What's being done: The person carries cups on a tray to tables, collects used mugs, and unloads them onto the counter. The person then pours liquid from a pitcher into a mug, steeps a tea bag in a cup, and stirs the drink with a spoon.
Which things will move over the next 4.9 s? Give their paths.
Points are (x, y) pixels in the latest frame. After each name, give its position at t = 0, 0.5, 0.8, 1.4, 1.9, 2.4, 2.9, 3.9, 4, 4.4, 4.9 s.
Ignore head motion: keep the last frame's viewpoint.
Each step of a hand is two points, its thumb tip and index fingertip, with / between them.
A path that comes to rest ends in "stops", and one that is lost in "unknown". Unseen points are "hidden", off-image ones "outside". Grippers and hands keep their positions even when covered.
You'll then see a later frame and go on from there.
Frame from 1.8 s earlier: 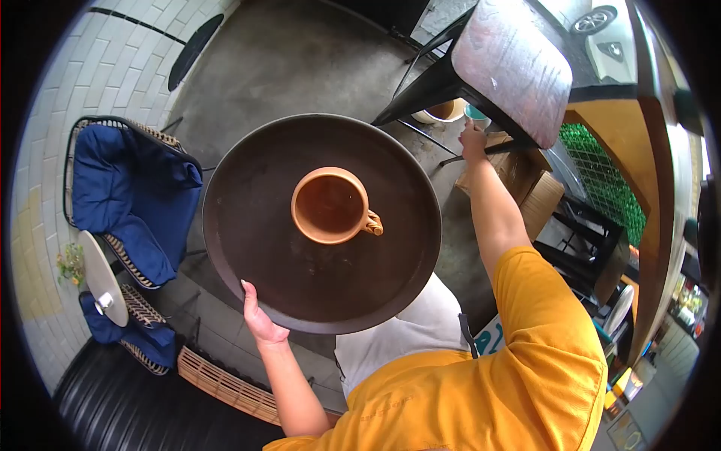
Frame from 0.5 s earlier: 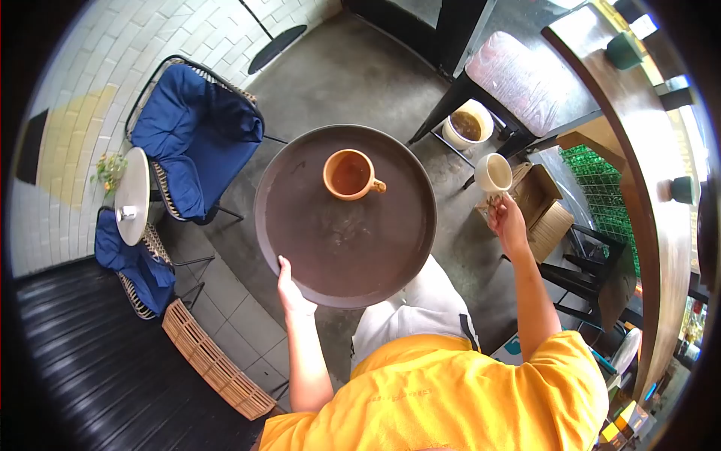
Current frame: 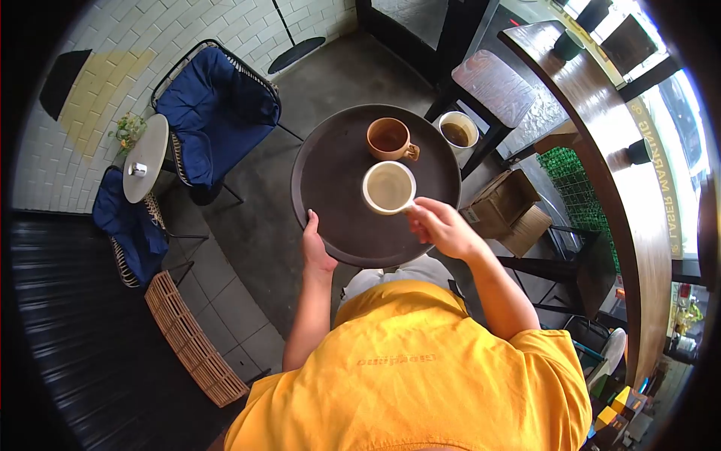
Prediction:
round dark brown tray: (375, 186) (391, 176) (381, 173) (263, 211) (179, 240) (143, 230) (133, 226) (147, 223) (152, 224) (143, 235) (159, 218)
terracotta mug: (389, 139) (401, 126) (381, 121) (234, 173) (158, 216) (133, 219) (128, 224) (142, 202) (147, 202) (140, 208) (159, 198)
short white mug with ornate brown handle: (389, 187) (362, 191) (354, 193) (248, 252) (175, 276) (142, 263) (129, 255) (137, 252) (141, 253) (131, 253) (140, 243)
tall white patterned mug with gold handle: (137, 170) (137, 170) (137, 170) (137, 170) (137, 170) (137, 170) (142, 166) (174, 135) (185, 136) (190, 186) (245, 155)
left hand: (312, 209)/(331, 201) (325, 211)/(350, 199) (319, 220)/(341, 202) (245, 282)/(252, 260) (171, 298)/(174, 282) (137, 276)/(140, 264) (126, 263)/(128, 255) (129, 264)/(136, 252) (132, 264)/(139, 253) (122, 260)/(130, 251) (134, 245)/(139, 236)
right hand: (414, 208)/(410, 222) (390, 202)/(391, 215) (385, 199)/(389, 205) (305, 142)/(310, 130) (180, 166)/(184, 165) (151, 156)/(158, 156) (143, 174)/(149, 169) (177, 145)/(188, 146) (189, 148)/(200, 150) (202, 193)/(215, 206) (254, 167)/(264, 178)

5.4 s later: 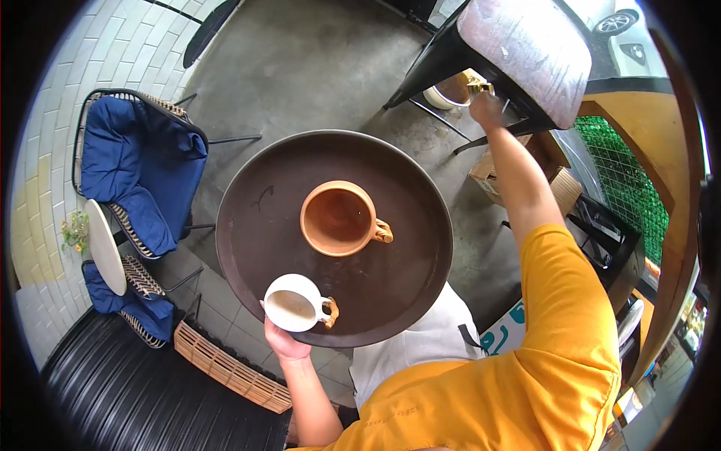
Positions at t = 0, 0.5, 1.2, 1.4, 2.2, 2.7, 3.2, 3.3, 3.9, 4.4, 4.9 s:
round dark brown tray: (335, 238) (312, 240) (302, 253) (297, 278) (306, 387) (313, 396) (374, 409) (380, 409) (451, 444) outside outside
terracotta mug: (338, 219) (314, 227) (286, 218) (284, 226) (302, 368) (326, 383) (460, 382) (485, 376) (535, 432) outside outside
short white mug with ornate brown handle: (293, 302) (272, 302) (267, 308) (259, 320) (256, 387) (252, 395) (286, 415) (288, 417) outside outside outside
tall white patterned mug with gold handle: (475, 85) (460, 79) (480, 154) (504, 276) outside (343, 420) outside outside outside outside outside
left hand: (264, 306)/(283, 288) (248, 305)/(262, 288) (256, 322)/(263, 302) (237, 334)/(253, 315) (231, 397)/(258, 385) (223, 403)/(250, 392) (232, 397)/(270, 383) (228, 403)/(270, 387) (317, 440)/(346, 415) outside outside
right hand: (478, 100)/(479, 101) (482, 80)/(486, 75) (484, 163)/(478, 180) (529, 272)/(505, 286) outside outside/(513, 419) (567, 378)/(571, 329) (579, 365)/(581, 317) (537, 442)/(549, 417) outside outside

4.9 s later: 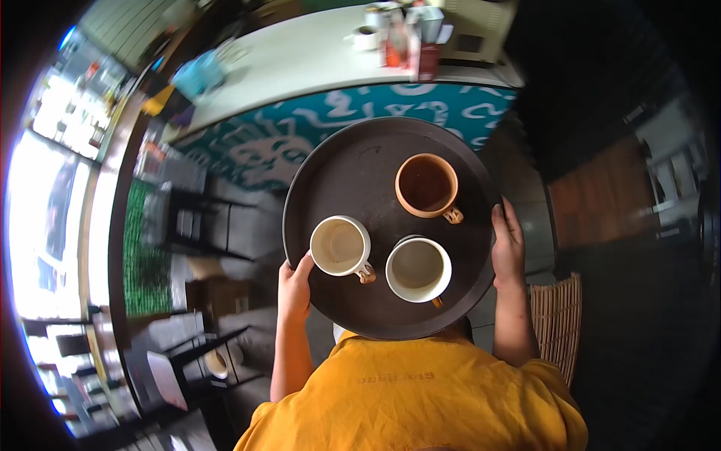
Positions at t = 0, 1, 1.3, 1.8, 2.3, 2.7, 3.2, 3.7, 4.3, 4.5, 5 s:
round dark brown tray: (390, 228) (577, 103) (588, 81) (566, 44) (544, 16) (527, 0) outside outside outside outside outside
terracotta mug: (426, 186) (607, 97) (608, 71) (577, 32) (548, 1) outside outside outside outside outside outside
short white mug with ornate brown handle: (340, 246) (560, 83) (571, 65) (553, 37) (534, 11) outside outside outside outside outside outside
tall white patterned mug with gold handle: (418, 268) (590, 121) (598, 95) (578, 57) (555, 22) (533, 4) outside outside outside outside outside
left hand: (310, 253)/(318, 247) (548, 67)/(545, 73) (560, 56)/(553, 61) (538, 34)/(529, 38) (525, 13)/(523, 17) outside/(506, 2) outside outside outside outside outside
right hand: (501, 206)/(491, 192) (624, 141)/(621, 145) (626, 105)/(623, 105) (597, 51)/(591, 48) (565, 13)/(559, 12) outside outside outside outside outside outside

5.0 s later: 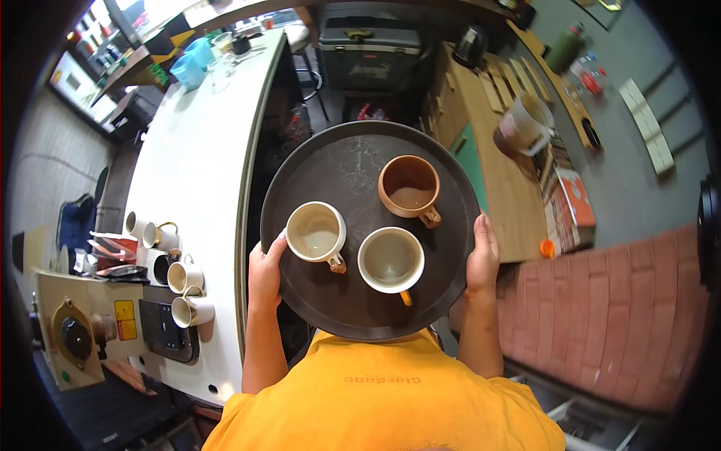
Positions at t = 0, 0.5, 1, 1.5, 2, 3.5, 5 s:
round dark brown tray: (370, 230) (323, 150) (254, 114) (226, 133) (217, 142) (203, 145) (203, 145)
terracotta mug: (409, 186) (336, 98) (253, 77) (213, 104) (200, 116) (189, 119) (189, 119)
short white mug with ornate brown handle: (315, 231) (281, 156) (226, 125) (207, 148) (201, 156) (180, 148) (194, 229)
tall white patterned mug with gold handle: (391, 259) (346, 146) (267, 102) (234, 120) (221, 132) (196, 117) (147, 217)
left hand: (283, 233)/(293, 230) (253, 168)/(251, 172) (209, 145)/(202, 148) (203, 174)/(193, 183) (201, 180)/(192, 192) (187, 138)/(195, 139) (203, 223)/(212, 221)
right hand: (484, 217)/(473, 205) (397, 93)/(388, 96) (292, 60)/(289, 66) (238, 77)/(239, 83) (222, 90)/(220, 92) (208, 109)/(210, 114) (151, 202)/(158, 207)

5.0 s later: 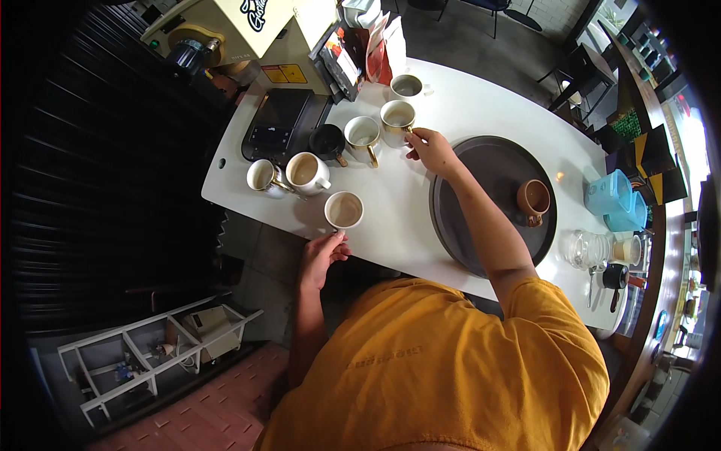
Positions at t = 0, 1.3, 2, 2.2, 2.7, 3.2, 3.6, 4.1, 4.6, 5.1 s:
round dark brown tray: (493, 207) (493, 207) (493, 207) (493, 207) (493, 207) (493, 207) (493, 207) (489, 207) (495, 212) (414, 263)
terracotta mug: (533, 197) (533, 197) (532, 196) (526, 187) (431, 139) (417, 127) stops
short white mug with ornate brown handle: (344, 211) (344, 195) stops
tall white patterned mug with gold handle: (398, 120) (376, 101) stops
left hand: (339, 233)/(346, 239) (341, 216)/(349, 222) (346, 220)/(351, 222) (346, 228)/(346, 226) (345, 246)/(347, 251) (328, 238)/(329, 253) (343, 231)/(338, 250) (436, 209)/(426, 198) (464, 219)/(452, 214) (366, 370)/(346, 358)
right hand: (409, 135)/(407, 141) (469, 150)/(473, 137) (522, 210)/(551, 185) (518, 200)/(546, 177) (427, 158)/(449, 122) (410, 143)/(432, 111) (407, 141)/(433, 107) (541, 213)/(562, 206) (553, 241)/(575, 229) (517, 267)/(523, 250)

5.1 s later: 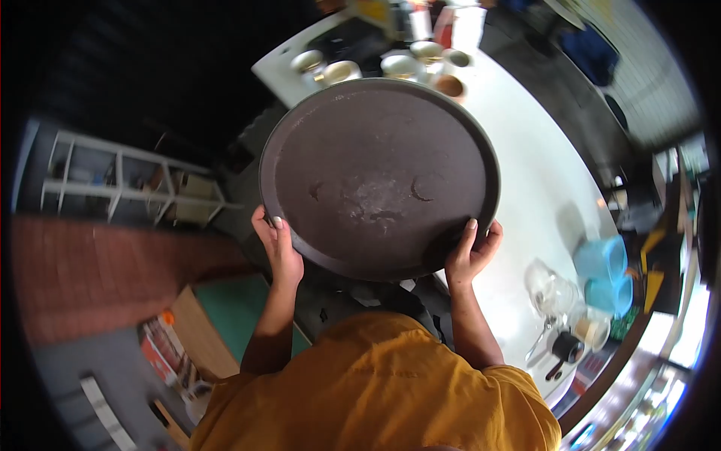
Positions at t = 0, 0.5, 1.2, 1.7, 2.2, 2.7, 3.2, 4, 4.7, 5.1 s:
round dark brown tray: (380, 179) (224, 287) (206, 325) (206, 329) (205, 333) (199, 336) (197, 332) (197, 332) (197, 332) hidden
left hand: (276, 218)/(269, 203) (193, 348)/(193, 345) (199, 368)/(208, 365) (201, 367)/(209, 364) (199, 370)/(209, 369) (200, 374)/(204, 364) (173, 356)/(177, 348) (180, 315)/(190, 309) (318, 201)/(335, 209) (384, 143)/(396, 159)
right hand: (468, 223)/(483, 215) (228, 269)/(229, 253) (179, 296)/(175, 288) (179, 303)/(175, 294) (182, 309)/(176, 300) (174, 303)/(172, 300) (174, 272)/(175, 271) (255, 251)/(258, 245) (459, 215)/(460, 210) (497, 227)/(497, 224)

